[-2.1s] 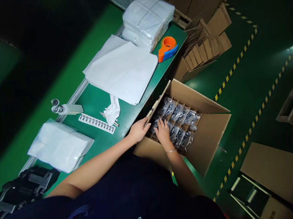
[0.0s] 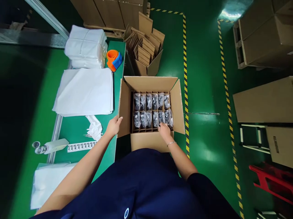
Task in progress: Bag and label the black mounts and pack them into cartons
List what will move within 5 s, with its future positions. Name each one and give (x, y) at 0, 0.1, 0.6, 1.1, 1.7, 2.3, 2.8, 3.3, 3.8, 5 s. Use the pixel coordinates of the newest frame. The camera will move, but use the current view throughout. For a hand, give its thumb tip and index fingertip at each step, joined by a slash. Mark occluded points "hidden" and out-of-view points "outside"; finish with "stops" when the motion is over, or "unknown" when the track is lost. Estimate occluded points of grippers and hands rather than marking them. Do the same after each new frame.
brown cardboard carton: (151, 113) (151, 112) (150, 112) (151, 112) (153, 112) (155, 111) (157, 112) (158, 115) stops
left hand: (122, 117)/(123, 119) (122, 117)/(123, 119) (123, 116)/(123, 119) (122, 116)/(123, 119) (122, 115)/(124, 116) (123, 116)/(124, 113) (123, 116)/(124, 112) (113, 124)/(113, 119) (94, 126)/(98, 123) (97, 107)/(99, 107)
right hand: (161, 126)/(161, 124) (163, 125)/(163, 123) (163, 107)/(163, 105) (160, 106)/(160, 106) (152, 105)/(152, 106) (141, 107)/(142, 107) (134, 106)/(134, 106) (94, 108)/(94, 108) (98, 104)/(101, 106) (97, 104)/(98, 105)

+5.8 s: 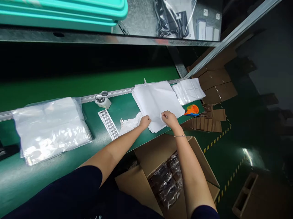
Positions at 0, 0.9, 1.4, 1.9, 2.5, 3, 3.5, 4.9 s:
white liner sheet: (158, 103) (161, 111) (164, 124) (153, 145) (133, 151) (123, 149) (206, 201) (175, 185)
right hand: (163, 117)/(161, 117) (169, 141)/(167, 140) (186, 179)/(184, 178) (174, 190)/(170, 189) (127, 179)/(125, 174) (154, 174)/(137, 169) outside (179, 209)/(179, 200)

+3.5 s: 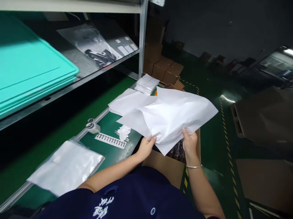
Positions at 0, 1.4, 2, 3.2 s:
white liner sheet: (169, 117) (177, 139) (173, 136) (182, 139)
left hand: (157, 137)/(159, 134) (159, 131)/(160, 131) (164, 150)/(167, 143) (188, 136)/(183, 133)
right hand: (183, 129)/(184, 125) (188, 148)/(187, 147) (187, 138)/(191, 134) (238, 174)/(230, 171)

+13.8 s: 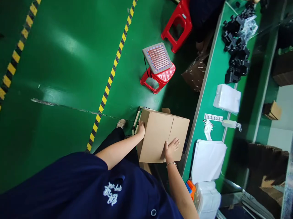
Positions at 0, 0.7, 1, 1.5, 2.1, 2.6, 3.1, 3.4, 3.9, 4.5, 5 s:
orange and blue tape dispenser: (190, 189) (190, 189) (190, 189) (190, 189) (182, 197) (175, 149) (165, 145) (167, 144) (178, 141) stops
left hand: (144, 120)/(143, 117) (174, 132)/(179, 127) (174, 134)/(179, 131) (173, 133)/(177, 129) (172, 133)/(177, 128) (172, 132)/(177, 131) (175, 136)/(171, 136) (175, 134)/(174, 135) (181, 120)/(182, 123) (181, 123)/(181, 126) (179, 129)/(179, 130)
right hand: (167, 141)/(176, 139) (185, 137)/(180, 138) (184, 137)/(180, 138) (193, 210)/(190, 212) (192, 208)/(189, 200) (171, 154)/(180, 150) (162, 152)/(172, 145) (163, 151)/(176, 144) (177, 147)/(184, 139) stops

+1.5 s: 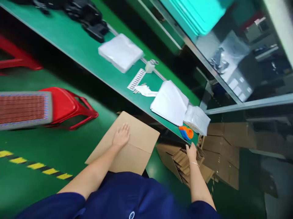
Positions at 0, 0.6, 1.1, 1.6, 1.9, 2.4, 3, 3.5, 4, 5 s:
brown cardboard carton: (126, 146) (126, 146) (126, 146) (126, 146) (126, 146) (126, 146) (126, 146) (128, 142) (129, 140) (119, 143)
orange and blue tape dispenser: (186, 133) (183, 144) (142, 141) (133, 150) (133, 148) (132, 138) (136, 134) (136, 135) (133, 135) (120, 140)
left hand: (129, 134)/(129, 126) (129, 134)/(129, 125) (128, 135)/(131, 127) (126, 141)/(126, 145) (124, 140)/(124, 143) (113, 127)/(116, 127) (122, 123)/(125, 123) (119, 136)/(122, 134) (116, 133)/(120, 130) (74, 118)/(72, 119)
right hand: (190, 143)/(192, 143) (189, 142)/(187, 138) (142, 151)/(144, 137) (138, 157)/(136, 144) (137, 155)/(136, 142) (135, 145)/(134, 131) (138, 140)/(138, 128) (138, 142)/(137, 130) (136, 144)/(136, 131) (124, 148)/(122, 136)

